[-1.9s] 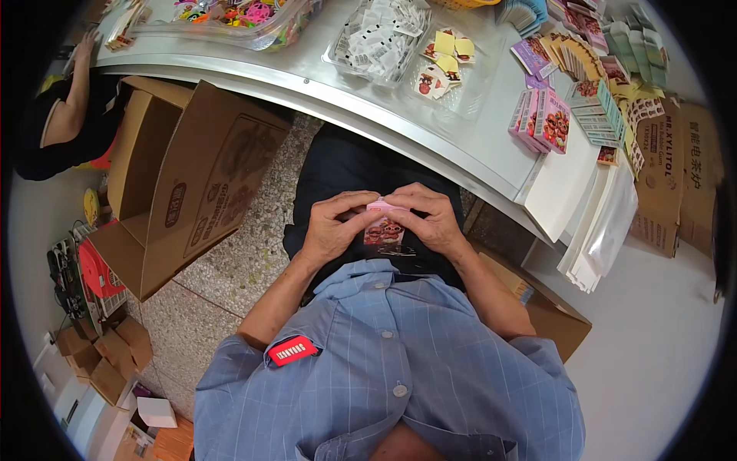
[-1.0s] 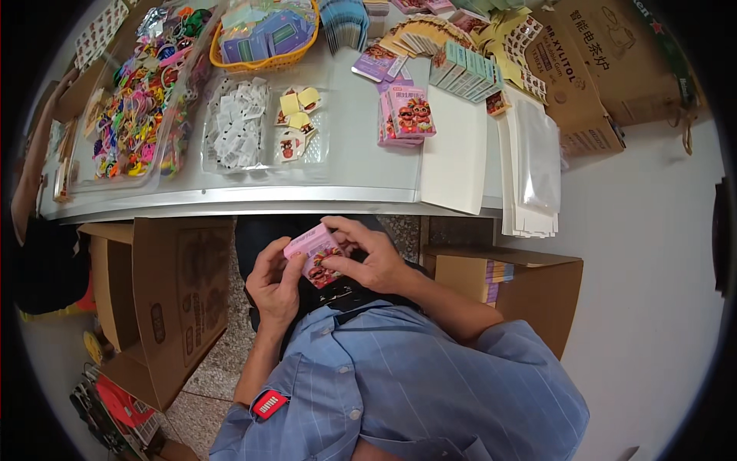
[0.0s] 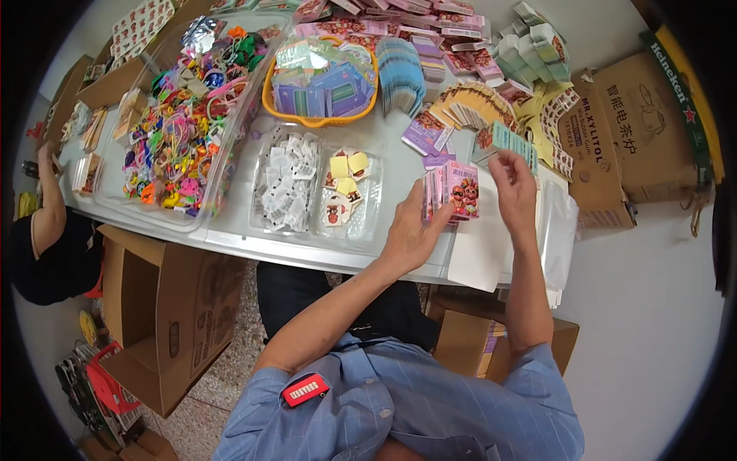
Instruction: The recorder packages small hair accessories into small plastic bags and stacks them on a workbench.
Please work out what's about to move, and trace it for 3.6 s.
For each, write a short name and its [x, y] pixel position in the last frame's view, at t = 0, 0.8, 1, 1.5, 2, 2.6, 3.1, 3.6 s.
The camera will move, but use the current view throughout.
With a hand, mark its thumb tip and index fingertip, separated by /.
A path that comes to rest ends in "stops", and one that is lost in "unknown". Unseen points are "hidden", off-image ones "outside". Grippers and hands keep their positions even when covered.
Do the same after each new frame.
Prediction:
pink cartoon carton: hidden hidden [432, 10] [307, 224] [309, 253] [314, 302] [304, 282] [286, 272]
left hand: [450, 210]/[434, 189] [444, 246]/[415, 211] [448, 261]/[424, 217] [302, 226]/[304, 199] [311, 277]/[295, 255] [303, 310]/[299, 289] [296, 296]/[289, 279] [279, 284]/[271, 271]
right hand: [490, 163]/[498, 152] [416, 16]/[422, 11] [429, 4]/outside [362, 256]/[345, 253] [301, 297]/[312, 207] [304, 260]/[293, 257] [352, 138]/[351, 125] [325, 99]/[333, 88]

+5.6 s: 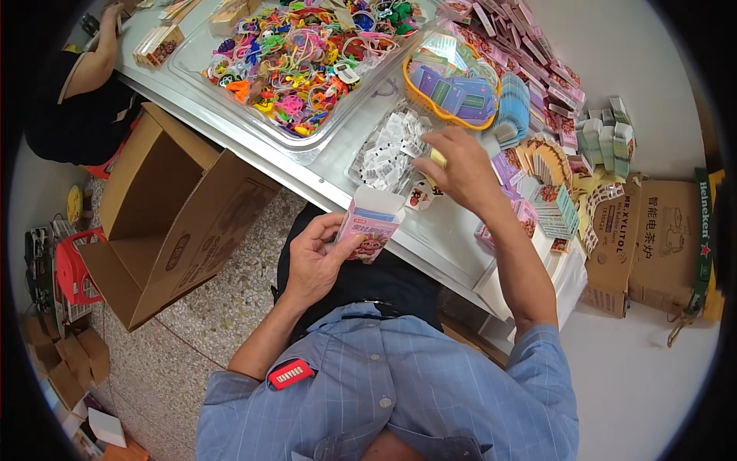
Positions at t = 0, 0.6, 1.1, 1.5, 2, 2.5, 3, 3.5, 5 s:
pink cartoon carton: [370, 227] [368, 222] [371, 229] [370, 227] [372, 235] [359, 236] [332, 216] [317, 213] [363, 230]
purple and teal card: [374, 214] [372, 207] [379, 217] [375, 215] [360, 213] [345, 212] [331, 210] [315, 207] [363, 222]
small white sachet: [413, 150] [409, 165] hidden hidden hidden hidden hidden hidden hidden
yellow-backed cartoon sticker: hidden hidden hidden [440, 163] [439, 196] hidden hidden hidden hidden
pink charm with yellow elastic loop: hidden hidden hidden hidden hidden hidden hidden [298, 51] [377, 219]
left hand: [357, 240]/[354, 220] [356, 231]/[351, 212] [362, 243]/[357, 223] [359, 241]/[354, 221] [364, 250]/[358, 224] [361, 250]/[355, 225] [322, 238]/[313, 217] [309, 235]/[300, 215] [358, 249]/[350, 225]
right hand: [423, 158]/[429, 139] [423, 173]/[421, 171] [443, 184]/[437, 171] [446, 169]/[445, 153] [454, 202]/[450, 195] [388, 257]/[378, 234] [313, 99]/[301, 83] [298, 46]/[300, 46] [389, 229]/[379, 207]

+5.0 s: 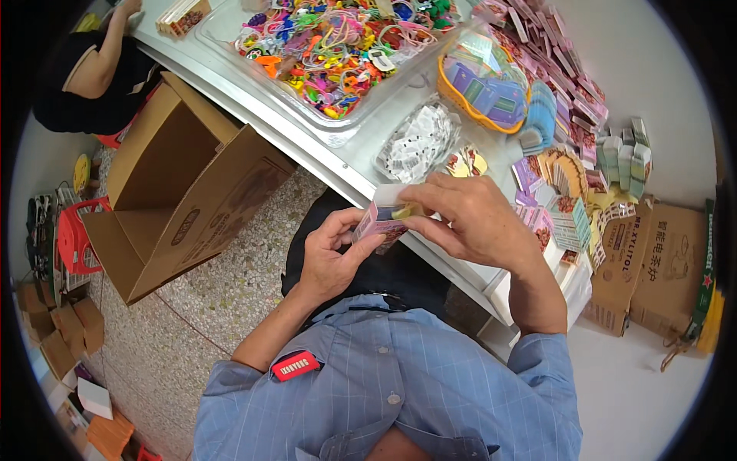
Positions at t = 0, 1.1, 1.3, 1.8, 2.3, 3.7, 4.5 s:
pink cartoon carton: [385, 221] [422, 259] [420, 260] [414, 264] [422, 261] [403, 287] [385, 288]
purple and teal card: [386, 213] [423, 251] [424, 253] [423, 252] [422, 252] [409, 285] hidden
pink charm with yellow elastic loop: [404, 211] [437, 246] [440, 253] [451, 253] [448, 251] hidden hidden
left hand: [377, 240]/[371, 215] [407, 272]/[407, 250] [408, 273]/[409, 251] [406, 275]/[407, 253] [407, 272]/[408, 250] [397, 294]/[403, 282] [378, 278]/[382, 272]
right hand: [415, 223]/[407, 199] [471, 256]/[479, 235] [448, 265]/[452, 252] [442, 272]/[437, 258] [457, 257]/[462, 243] [422, 288]/[416, 278] [401, 282]/[395, 274]

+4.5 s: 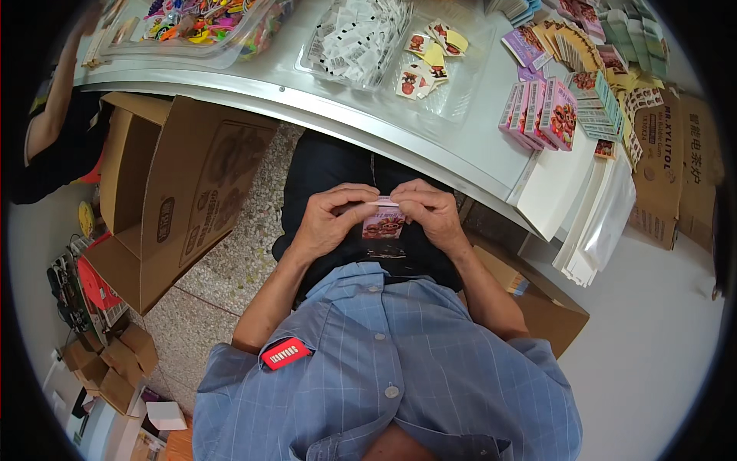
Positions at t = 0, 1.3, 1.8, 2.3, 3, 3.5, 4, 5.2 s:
pink cartoon carton: [383, 219] [395, 208] [600, 172] [567, 120] [566, 113] stops
pink cartoon carton: hidden hidden hidden hidden hidden hidden outside [340, 68]
left hand: [370, 209]/[375, 200] [378, 207]/[381, 196] [595, 134]/[587, 126] [553, 80]/[526, 72] [567, 97]/[532, 92] [553, 111]/[514, 68] [495, 91]/[493, 65] [347, 67]/[348, 55]
right hand: [401, 207]/[392, 200] [404, 224]/[422, 178] [587, 164]/[596, 166] [575, 112]/[571, 111] [576, 105]/[580, 102] [600, 29]/[601, 25] outside outside

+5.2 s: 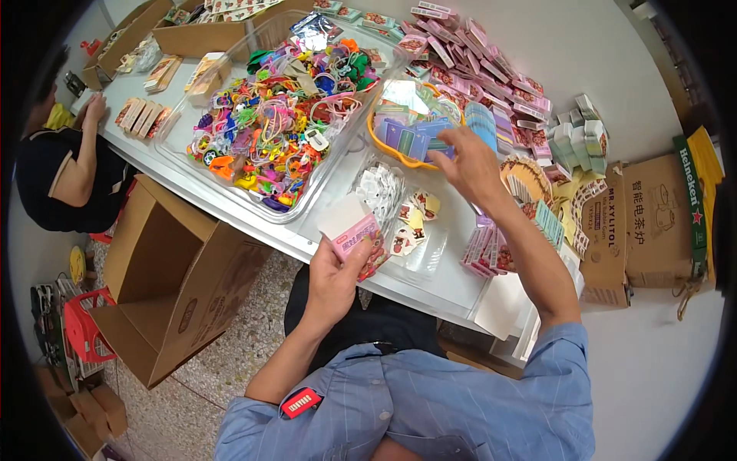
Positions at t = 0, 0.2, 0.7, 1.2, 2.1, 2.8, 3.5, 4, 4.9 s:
pink cartoon carton: [357, 240] [358, 239] [361, 239] [364, 236] [372, 241] [389, 261] [360, 257] [365, 256] [347, 260]
purple and teal card: [435, 136] [427, 135] [424, 133] [444, 116] [461, 128] [395, 242] [359, 240] [363, 244] [349, 249]
purple and teal card: hidden hidden hidden [420, 114] [394, 119] stops
left hand: [363, 243]/[361, 228] [368, 243]/[364, 228] [368, 244]/[368, 231] [368, 244]/[358, 229] [373, 249]/[365, 233] [393, 277]/[386, 252] [362, 268]/[353, 248] [367, 270]/[358, 249] [351, 275]/[340, 253]
right hand: [433, 160]/[442, 142] [423, 152]/[435, 139] [420, 134]/[420, 128] [463, 104]/[458, 116] [473, 77]/[482, 109] [388, 215]/[407, 211] [414, 213]/[413, 205] [426, 206]/[425, 206] [313, 136]/[317, 121]

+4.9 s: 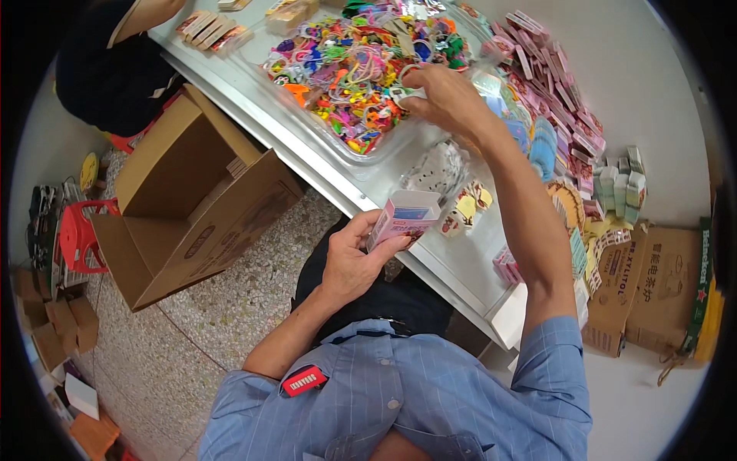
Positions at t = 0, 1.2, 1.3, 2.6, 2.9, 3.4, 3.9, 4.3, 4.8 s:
pink cartoon carton: [402, 224] [390, 229] [396, 223] [384, 218] [394, 217] [408, 257] [395, 287] [369, 293] [366, 304]
purple and teal card: [410, 213] [402, 217] [403, 212] [389, 205] [395, 200] [384, 239] [375, 269] [369, 289] [367, 300]
small clear plastic packet: hidden hidden hidden [417, 73] [426, 144] hidden hidden hidden hidden
left hand: [402, 240]/[396, 215] [403, 243]/[394, 215] [398, 241]/[389, 214] [387, 233]/[380, 209] [395, 230]/[389, 208] [417, 267]/[413, 245] [397, 296]/[395, 275] [364, 304]/[363, 286] [351, 299]/[357, 288]
right hand: [402, 94]/[408, 82] [427, 214]/[425, 203] [427, 174]/[421, 162] [420, 73]/[422, 71] [442, 148]/[435, 136] [443, 274]/[434, 258] [413, 318]/[413, 300] [416, 291]/[406, 283] [378, 298]/[372, 288]

